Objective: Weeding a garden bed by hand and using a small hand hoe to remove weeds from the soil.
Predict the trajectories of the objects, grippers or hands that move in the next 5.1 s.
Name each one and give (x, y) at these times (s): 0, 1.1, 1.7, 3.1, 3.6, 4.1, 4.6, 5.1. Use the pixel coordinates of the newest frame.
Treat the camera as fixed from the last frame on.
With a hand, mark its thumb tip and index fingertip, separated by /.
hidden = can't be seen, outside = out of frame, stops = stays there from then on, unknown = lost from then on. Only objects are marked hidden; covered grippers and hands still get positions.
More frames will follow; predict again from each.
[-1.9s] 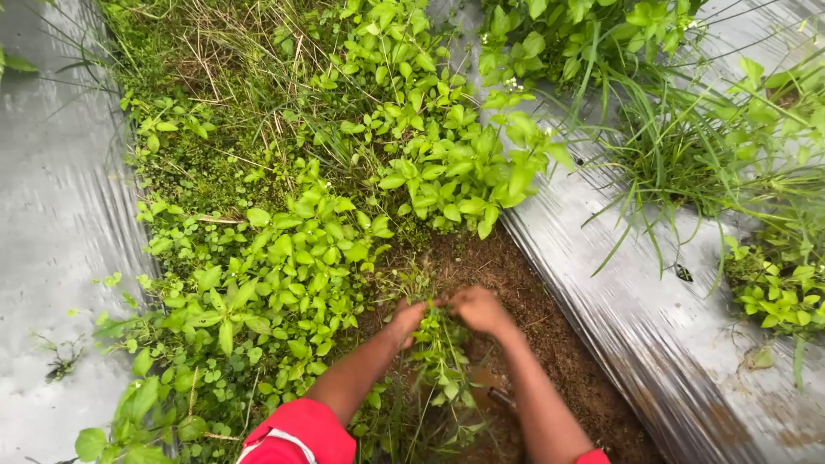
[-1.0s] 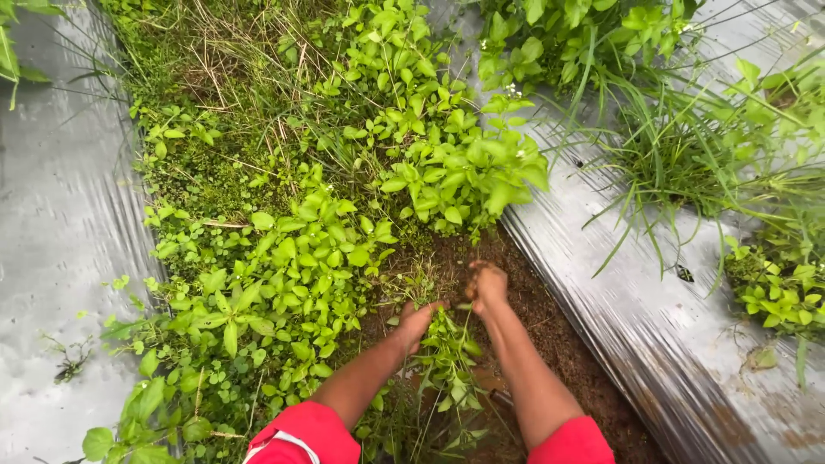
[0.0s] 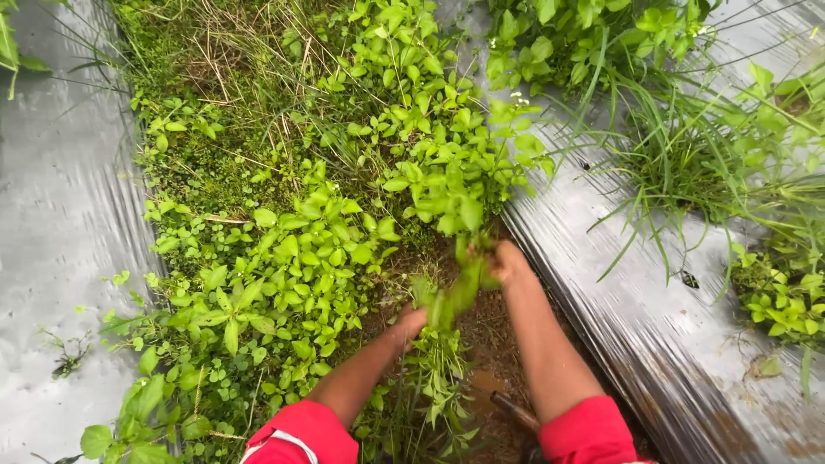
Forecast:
left hand: (442, 306)/(420, 303) (456, 302)/(420, 301) (449, 301)/(417, 307) (459, 315)/(433, 316) (451, 299)/(416, 301) (462, 306)/(421, 304) (457, 317)/(417, 302) (459, 297)/(421, 303)
right hand: (498, 236)/(483, 240) (493, 289)/(480, 297) (463, 298)/(459, 307) (490, 240)/(508, 233) (503, 258)/(495, 266) (464, 340)/(448, 325) (475, 255)/(484, 269) (461, 300)/(459, 306)

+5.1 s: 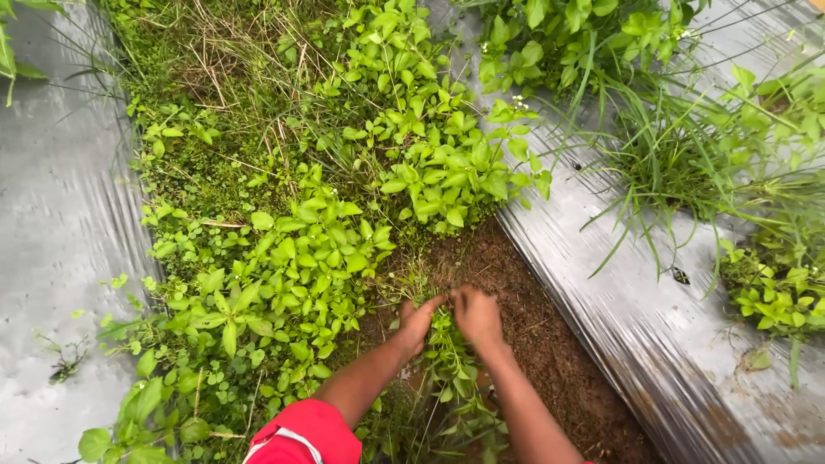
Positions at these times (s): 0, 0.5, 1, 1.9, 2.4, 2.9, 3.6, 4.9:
bunch of green weeds: (446, 343) (452, 342) (487, 353) (477, 337) (471, 341) (465, 341) (457, 340) (494, 313)
left hand: (450, 295)/(413, 303) (454, 288)/(420, 295) (474, 309)/(466, 325) (452, 292)/(425, 318) (445, 300)/(419, 326) (435, 282)/(432, 305) (432, 305)/(418, 330) (484, 277)/(473, 295)
right hand: (452, 299)/(451, 304) (489, 261)/(486, 265) (491, 217)/(485, 226) (473, 272)/(475, 262) (464, 243)/(464, 240) (450, 306)/(437, 293) (418, 267)/(417, 266) (514, 433)/(527, 416)

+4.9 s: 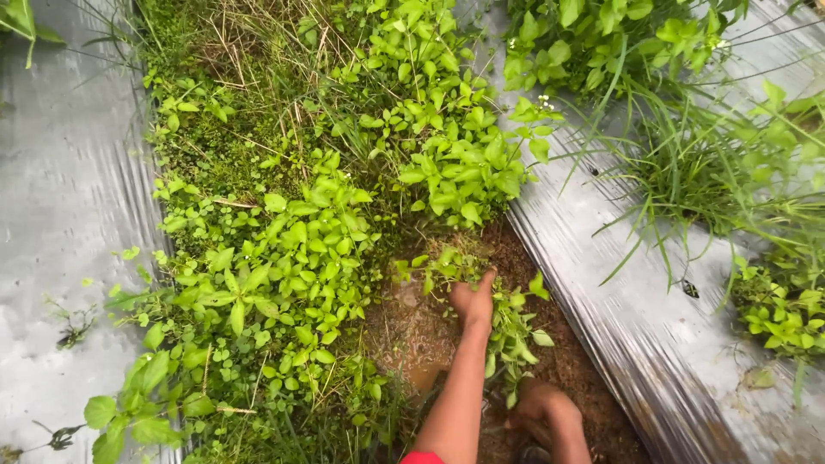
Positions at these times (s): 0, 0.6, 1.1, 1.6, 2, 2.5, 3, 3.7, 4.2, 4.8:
bunch of green weeds: (500, 309) (406, 300) (432, 321) (436, 322) (437, 329) (446, 323) (439, 321) (447, 331) (446, 330) (442, 321)
small hand hoe: (516, 420) (440, 197) (398, 176) (420, 228) (442, 278) (408, 152) (429, 210) (438, 208) (423, 192) (455, 259)
left hand: (492, 273)/(480, 289) (384, 278)/(383, 299) (412, 302)/(405, 307) (418, 294)/(411, 301) (427, 294)/(423, 287) (428, 284)/(421, 288) (435, 279)/(418, 295) (437, 279)/(421, 296) (430, 288)/(407, 307) (436, 301)/(440, 327)
right hand: (511, 429)/(524, 413) (450, 237)/(460, 250) (397, 202)/(400, 212) (424, 269)/(433, 275) (442, 315)/(448, 313) (421, 180)/(426, 169) (445, 250)/(444, 264) (447, 244)/(455, 260) (433, 230)/(441, 239) (460, 294)/(470, 304)

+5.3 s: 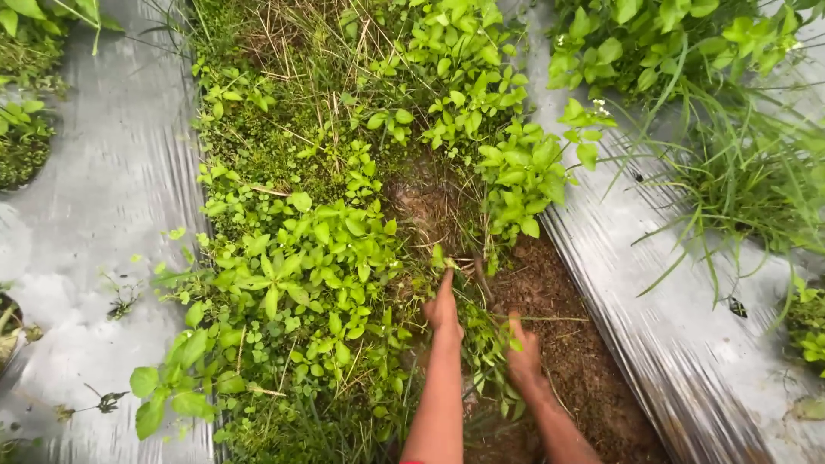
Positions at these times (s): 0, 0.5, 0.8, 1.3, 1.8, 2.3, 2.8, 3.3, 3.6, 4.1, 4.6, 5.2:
bunch of green weeds: (474, 325) (484, 326) (482, 329) (475, 327) (487, 329) (481, 332) (479, 335) (482, 339) (479, 336) (479, 346) (476, 338) (478, 345)
small hand hoe: (487, 281) (469, 176) (468, 197) (483, 258) (461, 187) (465, 214) (481, 255) (484, 221) (497, 285) (520, 248) (411, 230) (480, 295)
left hand: (451, 275)/(447, 300) (462, 282)/(445, 302) (459, 276)/(429, 303) (470, 282)/(433, 303) (462, 295)/(436, 304) (465, 288)/(437, 312) (467, 292)/(434, 314) (466, 288)/(435, 312) (458, 300)/(433, 317) (457, 302)/(442, 314) (454, 304)/(436, 314) (465, 317)/(451, 331)
right hand: (514, 315)/(503, 343) (477, 214)/(482, 229) (487, 234)/(489, 241) (493, 308)/(499, 317) (472, 224)/(480, 238) (474, 263)/(484, 271) (490, 299)/(506, 305) (493, 270)/(500, 274) (496, 334)/(494, 340) (509, 300)/(512, 313) (444, 268)/(450, 273) (493, 345)/(497, 329)

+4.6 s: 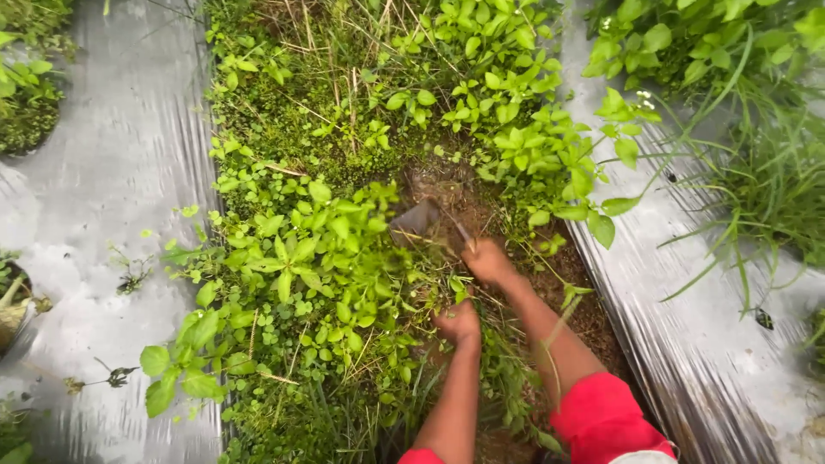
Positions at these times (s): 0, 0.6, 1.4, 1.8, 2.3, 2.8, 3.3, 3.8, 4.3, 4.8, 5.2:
bunch of green weeds: (490, 333) (492, 340) (493, 340) (506, 349) (491, 337) (465, 330) (492, 342) (461, 329) (473, 325) (494, 336) (491, 330)
small hand hoe: (431, 219) (496, 290) (433, 234) (510, 280) (451, 193) (434, 212) (477, 256) (412, 215) (444, 226) (494, 293) (510, 286)
left hand: (470, 298)/(450, 306) (480, 311)/(464, 324) (456, 324)/(462, 324) (486, 323)/(480, 336) (476, 319)/(474, 340) (474, 312)/(477, 345) (472, 310)/(476, 339) (460, 333)/(461, 332) (465, 315)/(461, 339) (460, 310)/(469, 329) (464, 312)/(475, 326)
right hand: (463, 260)/(468, 265) (506, 340)/(511, 325) (475, 271)/(487, 274) (522, 337)/(527, 343) (472, 240)/(478, 239) (466, 261)/(465, 268) (521, 295)/(524, 300) (453, 254)/(452, 257) (475, 277)/(472, 287) (518, 332)/(521, 339) (529, 330)/(537, 331)

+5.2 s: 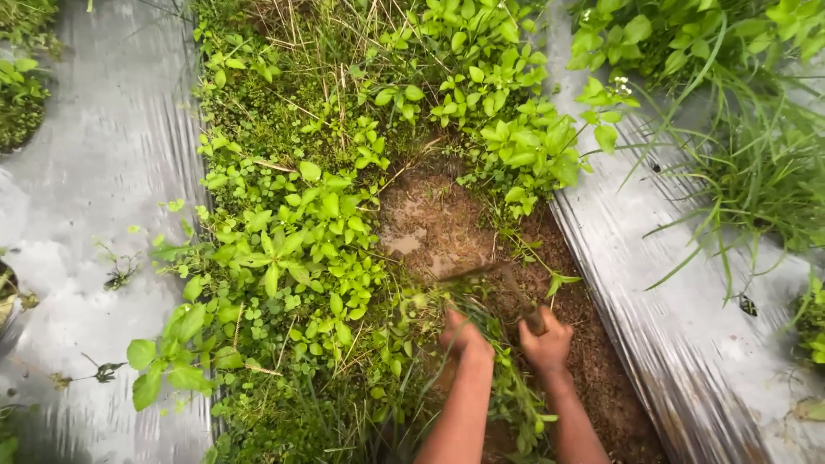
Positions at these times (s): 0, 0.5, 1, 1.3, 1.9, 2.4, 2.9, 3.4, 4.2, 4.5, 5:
bunch of green weeds: (480, 322) (466, 317) (481, 289) (494, 283) (488, 295) (519, 307) (477, 295) (458, 281) (459, 278) (447, 267) (444, 251)
small hand hoe: (498, 278) (464, 258) (526, 306) (537, 326) (549, 327) (574, 300) (488, 226) (497, 325) (531, 352) (499, 322) (481, 282)
left hand: (452, 305)/(464, 319) (493, 297)/(453, 333) (509, 296)/(470, 281) (510, 316)/(488, 319) (509, 317)/(453, 295) (544, 322)/(526, 345) (489, 296)/(444, 313) (483, 291)/(442, 300) (476, 292)/(436, 273) (459, 284)/(440, 285) (475, 277)/(432, 269)
right hand: (518, 321)/(525, 322) (487, 310)/(493, 315) (518, 347)/(522, 355) (519, 357)/(519, 363) (519, 359)/(519, 368) (555, 353)/(553, 359) (510, 283)/(510, 289) (478, 367)/(478, 369) (496, 391)/(496, 401) (467, 369)/(476, 378) (473, 330)/(477, 327)

